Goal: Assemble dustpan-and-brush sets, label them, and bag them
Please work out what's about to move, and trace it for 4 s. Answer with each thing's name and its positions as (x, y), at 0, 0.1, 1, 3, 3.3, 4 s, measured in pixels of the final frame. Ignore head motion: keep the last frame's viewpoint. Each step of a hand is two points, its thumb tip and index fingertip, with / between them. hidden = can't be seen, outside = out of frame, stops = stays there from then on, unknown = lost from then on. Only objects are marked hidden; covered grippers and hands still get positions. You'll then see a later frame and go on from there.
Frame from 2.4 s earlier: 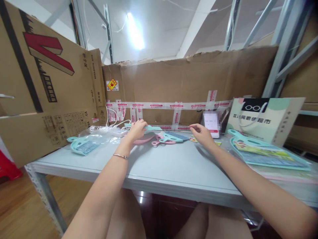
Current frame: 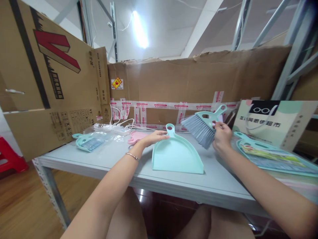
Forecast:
teal dustpan: (177, 155) (177, 153) (177, 152) (180, 154) (179, 153) (176, 146)
teal hand brush: hidden (202, 126) (175, 149) (177, 150) (176, 150) (173, 141)
yellow-green label card: (202, 140) (202, 140) (202, 140) (197, 140) (191, 141) (176, 145)
left hand: (171, 137)/(173, 136) (170, 136)/(171, 136) (173, 138)/(174, 139) (170, 139)/(167, 144) (171, 141)/(171, 142) (172, 137)/(170, 135)

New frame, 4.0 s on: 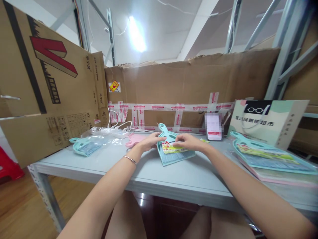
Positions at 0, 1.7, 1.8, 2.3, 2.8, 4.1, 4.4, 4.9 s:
teal dustpan: (174, 148) (175, 130) (174, 130) (177, 127) (184, 125) (201, 120) stops
teal hand brush: (171, 143) (172, 127) (171, 127) (174, 124) (181, 122) (198, 117) stops
yellow-green label card: (173, 147) (178, 129) (177, 130) (180, 127) (186, 123) (203, 120) stops
clear plastic bag: (111, 136) (109, 134) (110, 136) (124, 121) (153, 138) (163, 133) (167, 144) (158, 134)
left hand: (170, 140)/(168, 137) (120, 133)/(112, 127) (119, 138)/(114, 132) (120, 122)/(122, 114) (146, 125)/(142, 122) (147, 122)/(148, 124) (150, 128)/(151, 129) (144, 123)/(141, 126)
right hand: (171, 145)/(177, 146) (177, 128)/(177, 125) (177, 128)/(177, 124) (180, 127)/(181, 122) (185, 125)/(188, 120) (201, 121)/(204, 117) stops

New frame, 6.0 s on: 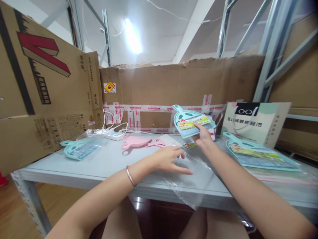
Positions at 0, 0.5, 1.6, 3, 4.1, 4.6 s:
teal dustpan: (192, 123) (192, 122) (172, 134) (170, 128) (169, 135) (165, 126)
teal hand brush: (189, 119) (189, 119) (169, 130) (167, 124) (167, 131) (164, 124)
yellow-green label card: (194, 123) (194, 122) (176, 133) (173, 129) (168, 132) (165, 126)
clear plastic bag: (191, 176) (190, 162) (156, 125) (157, 121) (166, 131) (165, 129)
left hand: (190, 175)/(184, 161) (174, 163)/(171, 162) (154, 132)/(155, 135) (145, 119)/(144, 121) (160, 133)/(162, 132) (156, 134)/(156, 131)
right hand: (192, 123)/(195, 120) (192, 123)/(195, 120) (175, 131)/(174, 128) (173, 128)/(174, 125) (177, 133)/(176, 132) (176, 133)/(175, 130)

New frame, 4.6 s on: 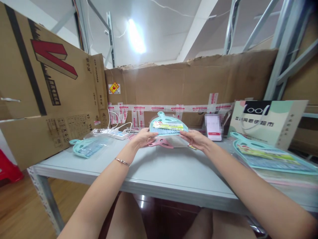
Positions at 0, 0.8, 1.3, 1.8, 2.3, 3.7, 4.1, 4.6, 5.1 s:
teal dustpan: (168, 126) (170, 119) (167, 120) (170, 119) (169, 119) (254, 141) (250, 141) (253, 145) (253, 145)
teal hand brush: (167, 123) (169, 117) (166, 117) (169, 115) (169, 117) (250, 137) (245, 138) (248, 141) (248, 141)
yellow-green label card: (168, 126) (171, 121) (168, 122) (171, 122) (169, 127) (258, 142) (252, 143) (256, 146) (256, 146)
clear plastic bag: (168, 129) (170, 124) (167, 122) (170, 120) (169, 121) (256, 142) (251, 142) (255, 146) (255, 146)
pink dustpan: (135, 140) (135, 140) (135, 140) (135, 140) (135, 140) (135, 140) (136, 140) (138, 138) (197, 140)
left hand: (159, 134)/(159, 130) (166, 142)/(161, 119) (159, 127)/(155, 124) (158, 125)/(156, 130) (155, 131)/(151, 123) (157, 136)/(159, 133) (149, 139)/(150, 137) (147, 141)/(148, 140) (167, 142)/(172, 145)
right hand: (179, 132)/(179, 130) (183, 124)/(186, 130) (181, 125)/(185, 116) (180, 125)/(178, 126) (176, 133)/(178, 128) (279, 145)/(278, 143) (272, 139)/(272, 133) (193, 125)/(189, 122) (205, 123)/(195, 130)

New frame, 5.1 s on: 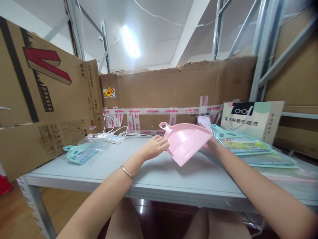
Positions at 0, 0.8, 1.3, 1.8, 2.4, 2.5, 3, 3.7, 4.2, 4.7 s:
pink dustpan: (186, 142) (158, 132) (145, 127) (144, 130) (161, 150) (161, 149) (165, 153) stops
pink hand brush: (161, 145) (161, 145) (161, 147) (159, 142) (160, 145) (160, 145) (165, 149) stops
left hand: (161, 145)/(166, 148) (146, 127)/(147, 126) (134, 125)/(135, 124) (135, 126)/(136, 122) (159, 135)/(159, 134) (159, 136)/(158, 135) (164, 138)/(164, 138) (164, 136)/(166, 140) (167, 133)/(166, 133) (168, 133)/(167, 133)
right hand: (196, 125)/(188, 132) (170, 133)/(168, 136) (168, 150)/(165, 150) (165, 137)/(166, 141) (170, 133)/(170, 133) (169, 133)/(170, 135) (166, 133)/(165, 135) stops

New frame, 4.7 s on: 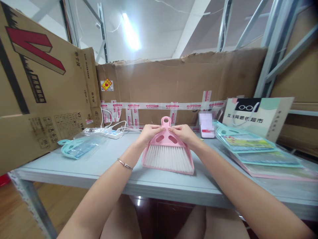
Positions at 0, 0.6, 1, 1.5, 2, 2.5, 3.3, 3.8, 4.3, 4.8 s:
pink dustpan: (168, 151) (166, 151) (161, 144) (157, 145) (153, 147) (148, 140) (158, 143) (163, 141) stops
pink hand brush: (167, 146) (165, 146) (159, 140) (158, 141) (158, 142) (158, 141) (158, 140) (163, 139) stops
left hand: (169, 128)/(167, 128) (165, 128)/(164, 130) (155, 124)/(153, 126) (155, 124)/(153, 125) (158, 122)/(161, 121) (149, 117)/(153, 117) (160, 124)/(161, 122) (162, 123)/(163, 127) (163, 123)/(165, 125) (163, 124)/(165, 125)
right hand: (165, 129)/(165, 132) (164, 128)/(164, 133) (168, 127)/(171, 127) (157, 139)/(162, 137) (157, 138)/(162, 137) (157, 136)/(163, 136) (162, 128)/(168, 128) (164, 123)/(162, 124) stops

